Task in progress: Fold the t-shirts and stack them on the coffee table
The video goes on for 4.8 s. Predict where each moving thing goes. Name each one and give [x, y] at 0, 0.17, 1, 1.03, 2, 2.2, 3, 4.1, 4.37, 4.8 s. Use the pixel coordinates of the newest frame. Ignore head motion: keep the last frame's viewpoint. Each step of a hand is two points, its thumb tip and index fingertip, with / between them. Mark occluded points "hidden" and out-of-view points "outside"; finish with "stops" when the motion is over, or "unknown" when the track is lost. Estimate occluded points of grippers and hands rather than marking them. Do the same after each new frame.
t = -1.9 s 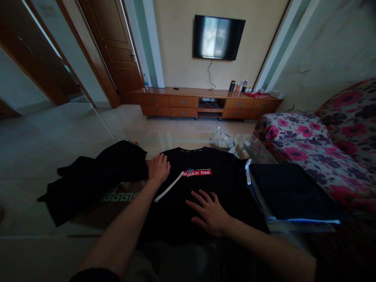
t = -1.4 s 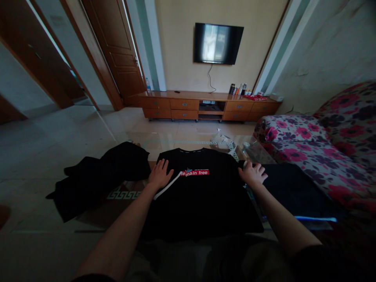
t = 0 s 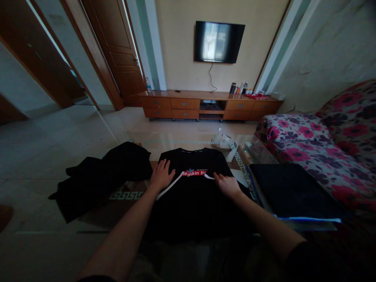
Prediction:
right hand: [217, 180]/[215, 174] [221, 174]/[220, 171] [242, 188]/[234, 182] [243, 188]/[234, 182] [239, 190]/[235, 187] [240, 190]/[236, 188] [219, 168]/[213, 164] [221, 158]/[221, 156] [220, 157]/[221, 155] [212, 161]/[218, 153]

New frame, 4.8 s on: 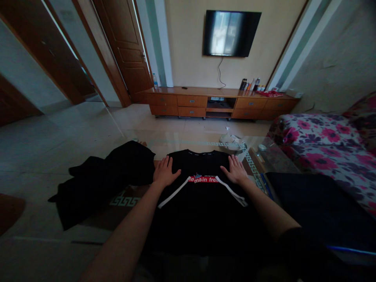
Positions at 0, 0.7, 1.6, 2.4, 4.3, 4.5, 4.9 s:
black t-shirt with red logo and white trim: [203, 201] [203, 200] [204, 209] [204, 207] [207, 246] [209, 242] [208, 222]
left hand: [179, 170]/[172, 158] [179, 167]/[173, 157] [176, 198]/[175, 181] [168, 181]/[164, 169] outside [125, 242]/[136, 242] [128, 265]/[145, 211]
right hand: [222, 167]/[229, 157] [225, 166]/[234, 158] [234, 194]/[236, 179] [243, 183]/[246, 169] outside [304, 250]/[293, 245] [299, 265]/[280, 215]

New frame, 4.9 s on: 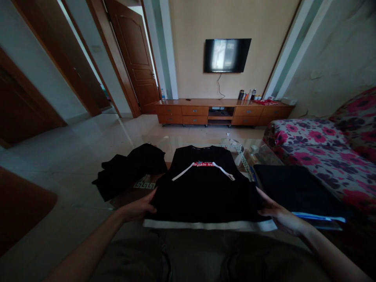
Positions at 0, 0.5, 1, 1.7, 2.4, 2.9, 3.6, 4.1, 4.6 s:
black t-shirt with red logo and white trim: [204, 190] [205, 181] [204, 179] [204, 180] [204, 177] [205, 192] [206, 187] [205, 184] [205, 183]
left hand: [154, 210]/[162, 186] [157, 191]/[156, 187] [157, 195]/[162, 183] [156, 184]/[160, 182] [152, 179]/[155, 180] [138, 213]/[136, 217] [156, 182]/[155, 184] [168, 176]/[168, 176] [175, 177]/[173, 177]
right hand: [261, 210]/[255, 187] [269, 194]/[263, 185] [265, 192]/[260, 190] [260, 198]/[256, 190] [273, 189]/[268, 188] [292, 227]/[289, 228] [265, 186]/[261, 188] [245, 180]/[245, 178] [237, 182]/[240, 181]

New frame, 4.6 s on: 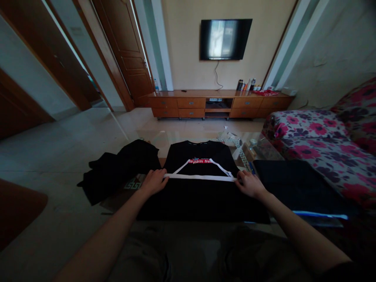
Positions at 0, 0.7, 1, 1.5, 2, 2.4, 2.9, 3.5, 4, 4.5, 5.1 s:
black t-shirt with red logo and white trim: [201, 183] [200, 177] [201, 177] [201, 176] stops
left hand: [168, 177]/[167, 177] [167, 167]/[166, 166] [173, 169]/[173, 163] [172, 175]/[172, 167] [181, 187]/[180, 174] [191, 194]/[191, 179] [200, 198]/[198, 180] [199, 196]/[198, 177] [178, 191]/[170, 173] [170, 188]/[163, 174] [207, 186]/[208, 174]
right hand: [236, 181]/[239, 179] [236, 169]/[239, 169] [236, 169]/[236, 163] [229, 177]/[229, 167] [220, 184]/[221, 174] [209, 192]/[208, 179] [203, 195]/[205, 179] [195, 188]/[195, 175] [218, 189]/[219, 175] [228, 185]/[233, 174] [197, 178]/[198, 168]

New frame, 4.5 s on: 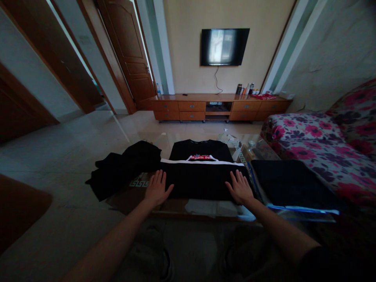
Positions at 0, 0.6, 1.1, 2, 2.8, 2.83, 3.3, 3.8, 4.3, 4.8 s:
black t-shirt with red logo and white trim: [201, 172] [201, 171] [201, 171] [202, 171] [202, 175] [202, 174] [201, 177] stops
left hand: [173, 185]/[166, 173] [208, 183]/[209, 172] [197, 172]/[198, 171] [167, 180]/[165, 174] [174, 178]/[171, 167] [174, 178]/[171, 167] [172, 181]/[171, 170] [177, 164]/[177, 160] [176, 156]/[173, 153] [178, 148]/[175, 144]
right hand: [227, 182]/[232, 173] [198, 175]/[199, 166] [201, 174]/[200, 169] [237, 182]/[238, 174] [232, 177]/[234, 168] [231, 177]/[233, 168] [229, 183]/[230, 171] [228, 168]/[232, 160] [227, 156]/[231, 151] [225, 150]/[229, 146]

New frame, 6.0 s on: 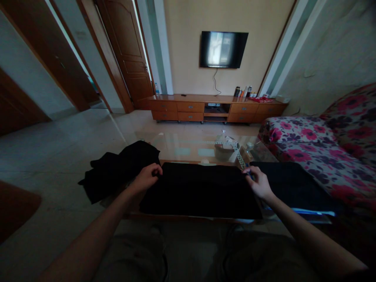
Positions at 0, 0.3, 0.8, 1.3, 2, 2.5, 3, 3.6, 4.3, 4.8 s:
left hand: [155, 178]/[161, 175] [155, 197]/[163, 194] [152, 198]/[156, 196] [150, 205]/[155, 203] [181, 191]/[182, 180] [188, 183]/[188, 171] [184, 179]/[184, 173] [167, 174]/[166, 175] [169, 174]/[164, 171] [190, 177]/[188, 166]
right hand: [248, 176]/[244, 173] [246, 198]/[239, 190] [245, 201]/[243, 200] [247, 205]/[245, 203] [226, 193]/[222, 184] [217, 191]/[219, 176] [221, 183]/[221, 173] [239, 181]/[241, 185] [240, 183]/[244, 182] [215, 180]/[216, 168]

